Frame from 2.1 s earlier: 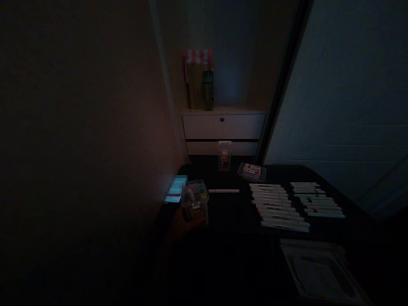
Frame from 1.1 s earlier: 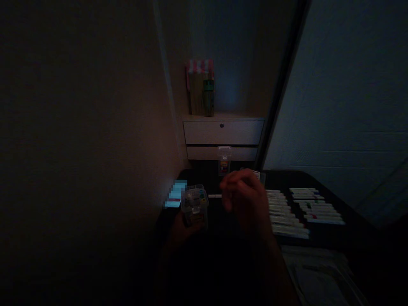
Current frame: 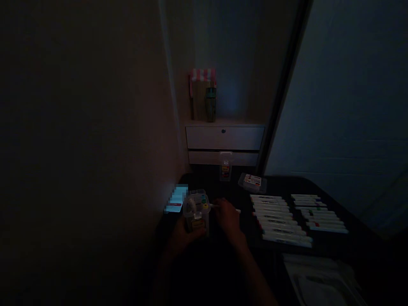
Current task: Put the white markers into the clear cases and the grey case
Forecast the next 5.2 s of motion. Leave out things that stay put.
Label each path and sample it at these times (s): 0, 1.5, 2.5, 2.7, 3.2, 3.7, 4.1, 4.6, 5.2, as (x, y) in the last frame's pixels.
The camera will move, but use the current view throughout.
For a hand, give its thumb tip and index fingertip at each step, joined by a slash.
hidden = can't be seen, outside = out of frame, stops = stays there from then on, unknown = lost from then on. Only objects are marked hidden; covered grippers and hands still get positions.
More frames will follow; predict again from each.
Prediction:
right hand: (217, 206)/(213, 204) (204, 200)/(202, 182) (209, 193)/(207, 186) (216, 189)/(208, 187) (214, 188)/(202, 189) (212, 190)/(207, 183) (210, 190)/(208, 180) (206, 193)/(207, 179) (206, 193)/(207, 179)

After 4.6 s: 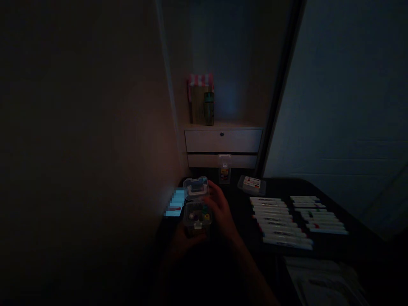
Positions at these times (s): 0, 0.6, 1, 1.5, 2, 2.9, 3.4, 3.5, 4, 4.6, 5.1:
right hand: (206, 197)/(207, 183) (206, 197)/(206, 183) (206, 198)/(208, 184) (207, 191)/(206, 184) (211, 191)/(206, 186) (204, 202)/(195, 200) (196, 212)/(184, 206) (196, 212)/(184, 207) (196, 212)/(184, 209) (203, 226)/(190, 204) (203, 223)/(191, 203)

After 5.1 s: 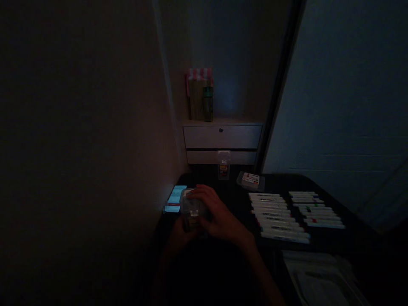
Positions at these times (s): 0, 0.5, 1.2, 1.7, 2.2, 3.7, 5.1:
clear plastic marker case: (193, 211) (192, 211) (192, 211) (192, 212) (192, 211) (196, 194) (199, 193)
left hand: (202, 226)/(196, 214) (201, 226)/(195, 214) (201, 226)/(194, 215) (202, 227)/(195, 215) (201, 227)/(195, 214) (197, 214)/(195, 203) (197, 214)/(195, 204)
right hand: (200, 217)/(188, 198) (203, 216)/(187, 201) (193, 217)/(186, 202) (192, 216)/(187, 202) (191, 216)/(188, 204) (197, 213)/(201, 194) (201, 211)/(206, 192)

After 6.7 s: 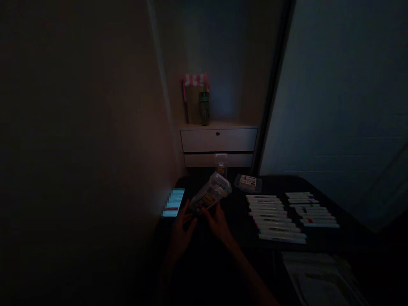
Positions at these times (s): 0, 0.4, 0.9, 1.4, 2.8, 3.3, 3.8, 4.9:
clear plastic marker case: (211, 192) (211, 191) (211, 193) (206, 193) (200, 194) (199, 195) (197, 195) (200, 173)
left hand: (196, 218)/(189, 202) (196, 218)/(189, 202) (196, 218)/(192, 204) (195, 218)/(193, 206) (195, 217)/(192, 205) (195, 217)/(192, 206) (195, 216)/(191, 205) (208, 183)/(198, 179)

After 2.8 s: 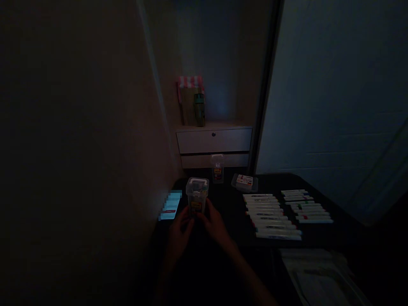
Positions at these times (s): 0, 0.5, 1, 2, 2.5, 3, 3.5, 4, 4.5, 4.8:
clear plastic marker case: (197, 196) (196, 196) (194, 196) (196, 174) (197, 165) stops
clear plastic marker case: (217, 169) (217, 169) (217, 169) (217, 169) (217, 169) (217, 169) (218, 167) (218, 164) (212, 178) (196, 201)
left hand: (192, 219)/(189, 207) (192, 218)/(189, 208) (192, 218)/(188, 207) (205, 184)/(195, 181) (206, 173)/(196, 170) (207, 179)/(193, 170) (224, 175)/(213, 164) (227, 169)/(209, 161) (220, 187)/(208, 181) (211, 207)/(195, 202)

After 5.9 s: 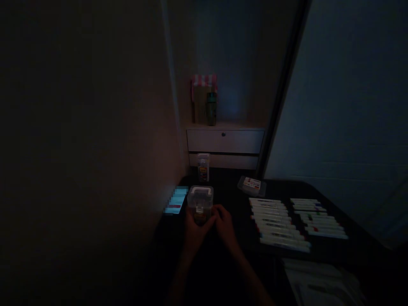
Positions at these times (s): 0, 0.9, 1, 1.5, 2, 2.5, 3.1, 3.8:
clear plastic marker case: (201, 205) (200, 205) (201, 205) (200, 205) (200, 205) (202, 205) (211, 206) (211, 207)
left hand: (213, 216)/(199, 206) (213, 215)/(198, 205) (213, 215)/(198, 205) (213, 216)/(199, 206) (213, 216)/(198, 206) (214, 217)/(199, 204) (225, 220)/(211, 206) (224, 223)/(213, 207)
right hand: (213, 209)/(209, 211) (213, 209)/(210, 211) (213, 209)/(210, 211) (213, 209)/(209, 211) (214, 205)/(210, 211) (217, 204)/(212, 207) (226, 167)/(224, 164) (211, 212)/(211, 183)

